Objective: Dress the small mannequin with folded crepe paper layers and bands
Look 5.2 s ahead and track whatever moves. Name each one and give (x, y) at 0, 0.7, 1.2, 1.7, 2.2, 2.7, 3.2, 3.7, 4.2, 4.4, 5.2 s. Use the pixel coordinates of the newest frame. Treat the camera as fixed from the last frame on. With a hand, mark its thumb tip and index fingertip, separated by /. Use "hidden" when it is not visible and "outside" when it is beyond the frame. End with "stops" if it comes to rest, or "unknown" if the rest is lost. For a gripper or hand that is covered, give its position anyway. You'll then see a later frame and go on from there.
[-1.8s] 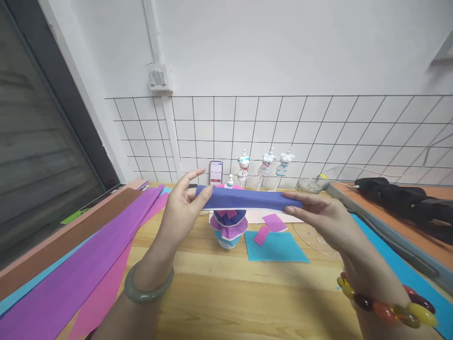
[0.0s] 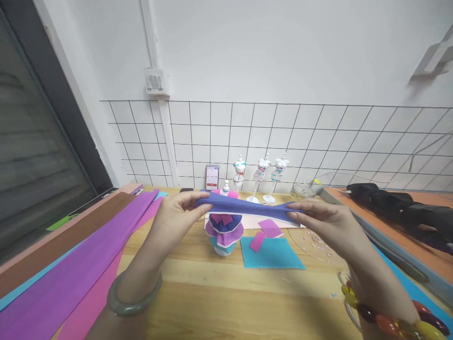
navy crepe paper strip with white edge: (248, 208) (247, 208) (247, 203) (249, 201) (250, 201) (249, 204) (251, 206) (272, 246) (285, 260) (280, 253) (263, 246)
left hand: (212, 203)/(213, 194) (213, 201)/(210, 203) (213, 196)/(207, 185) (215, 195)/(209, 183) (216, 199)/(209, 181) (214, 197)/(210, 184) (217, 203)/(212, 186) (247, 233)/(249, 210) (258, 244)/(254, 207) (258, 244)/(255, 208) (232, 210)/(222, 185)
right hand: (288, 212)/(287, 208) (290, 210)/(290, 215) (292, 201)/(284, 202) (299, 198)/(289, 199) (299, 199)/(291, 200) (297, 200)/(290, 199) (298, 197)/(285, 196) (275, 222)/(268, 218) (264, 238)/(263, 248) (263, 234)/(266, 247) (257, 262)/(267, 265)

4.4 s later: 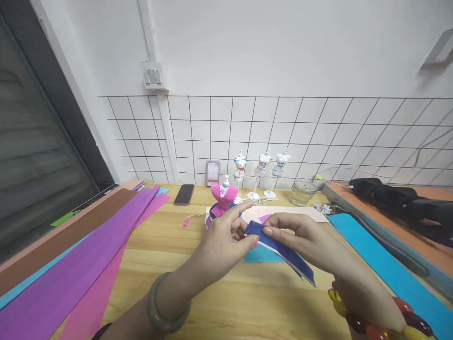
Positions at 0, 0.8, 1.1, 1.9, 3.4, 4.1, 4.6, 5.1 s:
navy crepe paper strip with white edge: (280, 248) (262, 241) (251, 238) (235, 217) (259, 251) (254, 238) (268, 247) (266, 251)
left hand: (257, 239)/(254, 203) (232, 206)/(221, 181) (222, 197)/(207, 173) (239, 211)/(237, 210) (257, 230)/(251, 228) unknown
right hand: (263, 229)/(266, 243) (256, 257)/(266, 260) (252, 264)/(265, 264) (245, 260)/(251, 258) (289, 257)/(275, 248) (256, 257)/(256, 249) (260, 243)/(253, 241) (255, 237)/(260, 247)

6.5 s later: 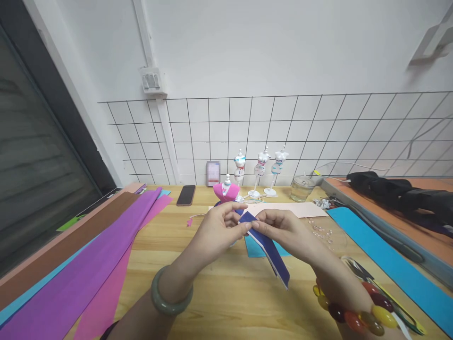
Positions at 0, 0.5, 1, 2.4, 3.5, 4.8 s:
navy crepe paper strip with white edge: (265, 242) (269, 249) (258, 247) (248, 208) (243, 210) (244, 215)
left hand: (253, 223)/(250, 209) (248, 225)/(246, 211) (237, 237)/(238, 243) (228, 210)/(224, 212) (226, 210)/(222, 213) (233, 213)/(226, 214)
right hand: (251, 222)/(258, 234) (250, 229)/(253, 235) (244, 237)/(248, 246) (238, 206)/(240, 208) (238, 208)/(241, 212) (239, 221)/(236, 222)

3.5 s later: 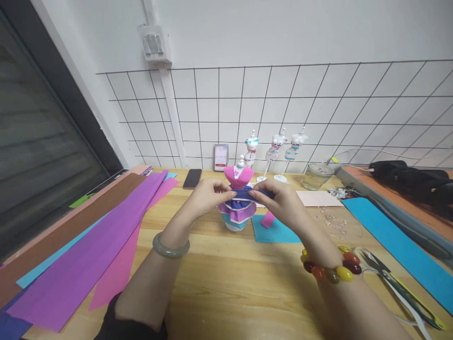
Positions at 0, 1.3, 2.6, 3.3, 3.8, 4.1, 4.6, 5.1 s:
navy crepe paper strip with white edge: (256, 195) (258, 200) (247, 205) (247, 200) (251, 198) stops
left hand: (238, 195)/(233, 197) (245, 197)/(237, 198) (231, 185)/(231, 178) (234, 187)/(237, 183) (239, 189)/(243, 184) (240, 188)/(245, 185) (242, 185)/(243, 193) (239, 181)/(238, 194)
right hand: (251, 193)/(254, 197) (252, 206)/(248, 208) (249, 209)/(245, 212) (250, 200)/(253, 209) (249, 195)/(247, 202) (250, 193)/(250, 202) (249, 193)/(246, 197) (249, 192)/(253, 204)

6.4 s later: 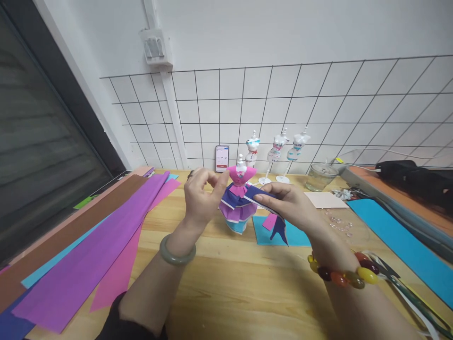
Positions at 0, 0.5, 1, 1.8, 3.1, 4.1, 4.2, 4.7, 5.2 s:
navy crepe paper strip with white edge: (261, 198) (269, 204) (269, 203) (258, 212) (254, 213) stops
left hand: (228, 175)/(219, 188) (254, 188)/(248, 191) (259, 191)/(248, 190) (257, 197)/(260, 201) (261, 196)/(261, 195) (258, 196)/(256, 195) stops
right hand: (255, 197)/(256, 202) (258, 193)/(257, 190) (260, 194)/(259, 181) (257, 198)/(256, 188) (256, 199)/(256, 196) (255, 199)/(253, 194) (255, 199)/(253, 195) (253, 200)/(251, 195) (255, 200)/(252, 191)

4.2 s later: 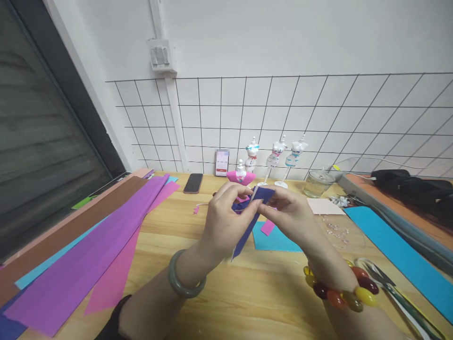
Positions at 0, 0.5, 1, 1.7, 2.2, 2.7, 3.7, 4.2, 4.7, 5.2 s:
navy crepe paper strip with white edge: (251, 218) (250, 220) (252, 217) (252, 217) (254, 229) (251, 227) (256, 227) (262, 227) (260, 225) (256, 221)
left hand: (256, 200)/(255, 199) (256, 199)/(256, 200) (254, 198)/(254, 202) (255, 198)/(249, 194) (257, 198)/(250, 180) (251, 194)/(246, 182) (247, 202)/(246, 191) (245, 206)/(245, 201) (246, 206)/(246, 208) (247, 206)/(245, 211)
right hand: (254, 204)/(252, 199) (252, 205)/(250, 200) (254, 205)/(251, 196) (256, 203)/(254, 195) (252, 206)/(252, 196) (247, 213)/(244, 195) (245, 216)/(240, 199) (246, 215)/(247, 217) (246, 209)/(243, 214) (245, 209)/(245, 214)

